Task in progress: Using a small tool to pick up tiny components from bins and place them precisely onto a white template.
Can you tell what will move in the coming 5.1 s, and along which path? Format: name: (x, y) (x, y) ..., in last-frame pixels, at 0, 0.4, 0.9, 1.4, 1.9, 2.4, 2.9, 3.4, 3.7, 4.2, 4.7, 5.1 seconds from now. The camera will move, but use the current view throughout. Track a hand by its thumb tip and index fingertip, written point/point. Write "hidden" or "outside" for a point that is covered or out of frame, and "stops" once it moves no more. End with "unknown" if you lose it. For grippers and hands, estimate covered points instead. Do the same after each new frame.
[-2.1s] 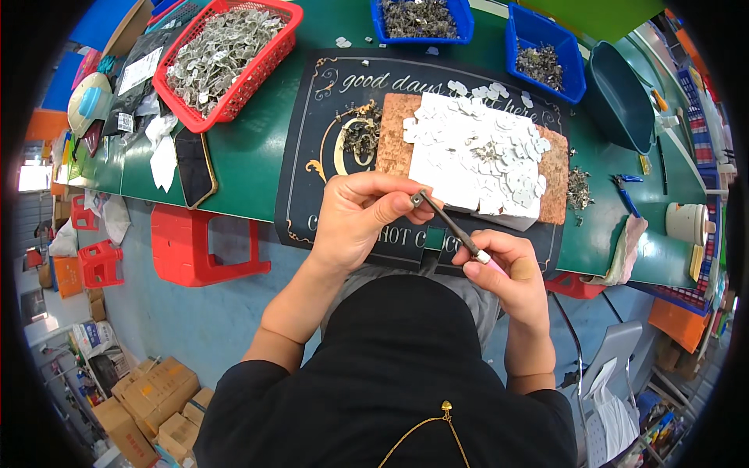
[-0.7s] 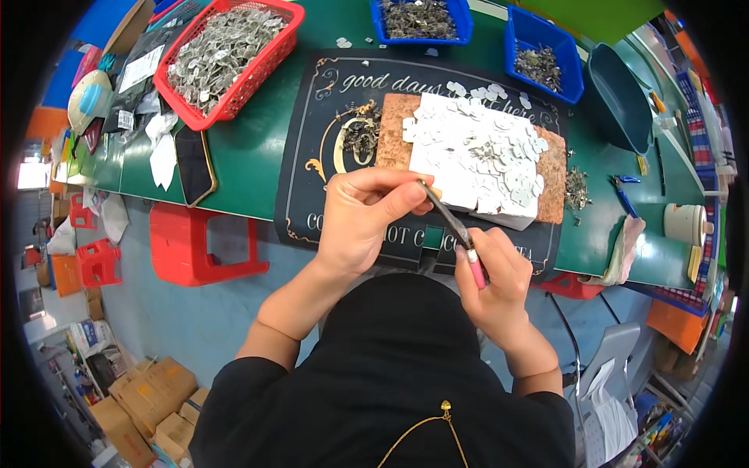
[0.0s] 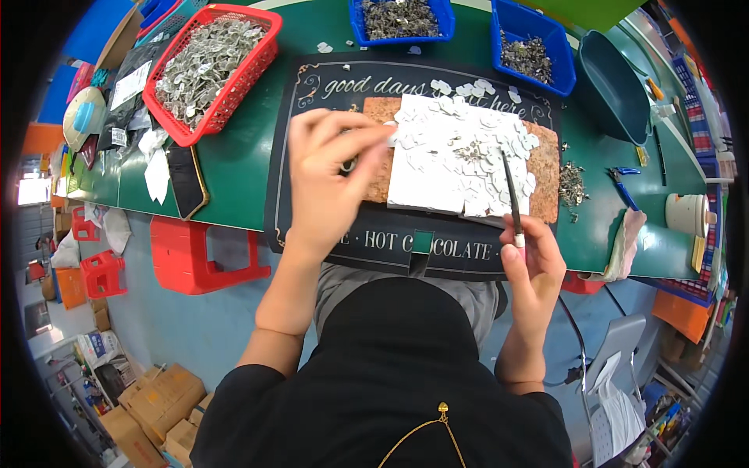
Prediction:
pink-handled pliers: (516, 220) (500, 223) (473, 242) (469, 249) (459, 251) (461, 247) (482, 232) (504, 225) (478, 227) (465, 234) (463, 234) (458, 228)
small metal clip: hidden hidden hidden hidden hidden hidden hidden hidden (435, 187) (417, 188) (416, 190) (412, 180)
left hand: (377, 145)/(383, 128) (424, 157)/(430, 140) (406, 210)/(427, 163) (398, 223)/(433, 180) (407, 217)/(431, 194) (416, 212)/(430, 199) (357, 144)/(363, 124) (439, 143)/(435, 138) (427, 172)/(428, 182) (396, 182)/(426, 171) (400, 192)/(427, 170) (405, 188)/(423, 170)
right hand: (503, 246)/(510, 219) (500, 252)/(495, 229) (483, 263)/(478, 248) (483, 266)/(469, 263) (475, 269)/(456, 276) (462, 269)/(468, 250) (478, 255)/(488, 239) (499, 246)/(507, 227) (479, 248)/(483, 228) (464, 256)/(459, 239) (462, 256)/(454, 240) (454, 247)/(459, 227)

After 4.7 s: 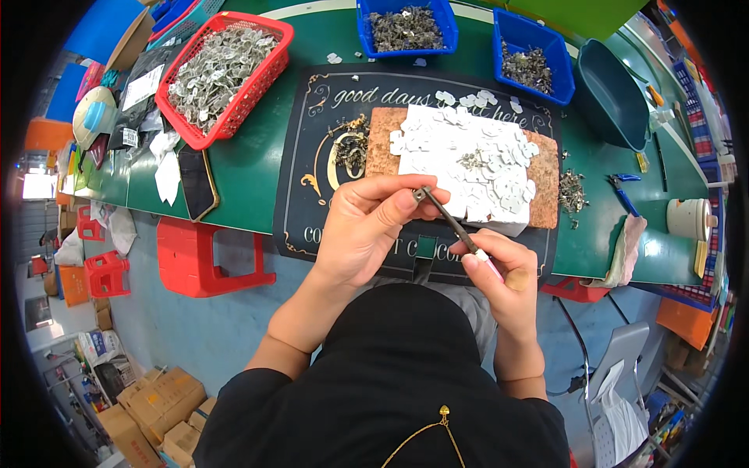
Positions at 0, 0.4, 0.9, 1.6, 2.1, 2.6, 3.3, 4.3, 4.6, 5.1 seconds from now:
pink-handled pliers: (466, 239) (461, 233) (494, 223) (508, 219) (465, 233) (449, 239) (451, 241) (452, 247) (445, 233) (503, 227)
small metal clip: hidden hidden hidden hidden (422, 171) (414, 187) (413, 190) (409, 204) (404, 189) hidden
left hand: (405, 196)/(431, 176) (410, 193)/(427, 176) (364, 144)/(369, 125) (436, 150)/(450, 140) (430, 185)/(414, 168) (421, 205)/(389, 193) (421, 208)/(392, 195) (398, 207)/(429, 195) (402, 198)/(423, 187) (366, 148)/(370, 126)
right hand: (464, 259)/(457, 244) (457, 251)/(462, 232) (484, 247)/(500, 228) (499, 240)/(511, 224) (462, 261)/(461, 242) (446, 266)/(437, 247) (451, 263)/(436, 249) (451, 267)/(439, 261) (446, 252)/(452, 234) (492, 248)/(501, 234)

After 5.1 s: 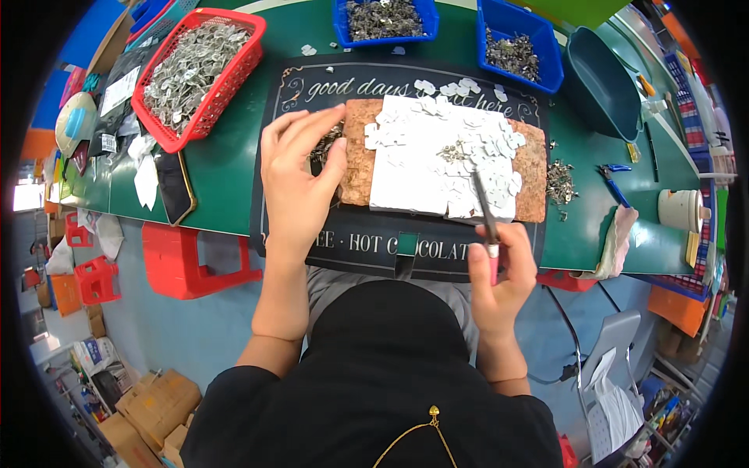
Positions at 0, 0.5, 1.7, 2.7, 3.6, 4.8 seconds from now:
pink-handled pliers: (488, 222) (505, 221) (470, 229) (460, 240) (455, 238) (307, 245)
small metal clip: hidden hidden (437, 185) (421, 197) (418, 188) hidden
left hand: (339, 143)/(343, 119) (430, 153)/(431, 146) (427, 189)/(424, 168) (414, 201)/(432, 183) (417, 204)/(431, 192) (353, 169)/(352, 122)
right hand: (476, 245)/(485, 230) (493, 239)/(500, 227) (467, 246)/(465, 232) (461, 261)/(444, 252) (445, 258)/(449, 241) (317, 255)/(312, 235)

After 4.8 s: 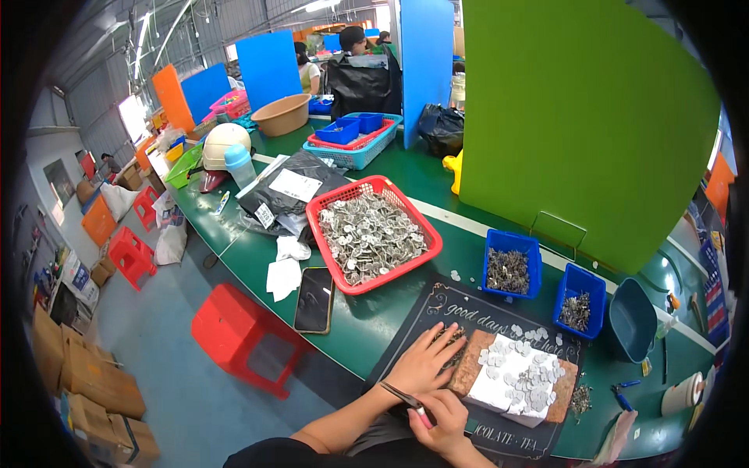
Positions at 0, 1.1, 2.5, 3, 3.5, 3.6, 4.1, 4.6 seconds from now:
pink-handled pliers: (411, 401) (553, 430) (496, 410) (493, 408) (489, 408) stops
left hand: (450, 366)/(464, 336) (436, 351)/(451, 331) (474, 368)/(490, 364) (473, 370)/(488, 363) unknown
right hand: (412, 410)/(420, 397) (523, 433)/(524, 421) (490, 422)/(490, 413) (487, 418)/(484, 412) (487, 421)/(476, 417) (486, 421)/(475, 416) (483, 420)/(472, 418) (482, 419)/(470, 418)

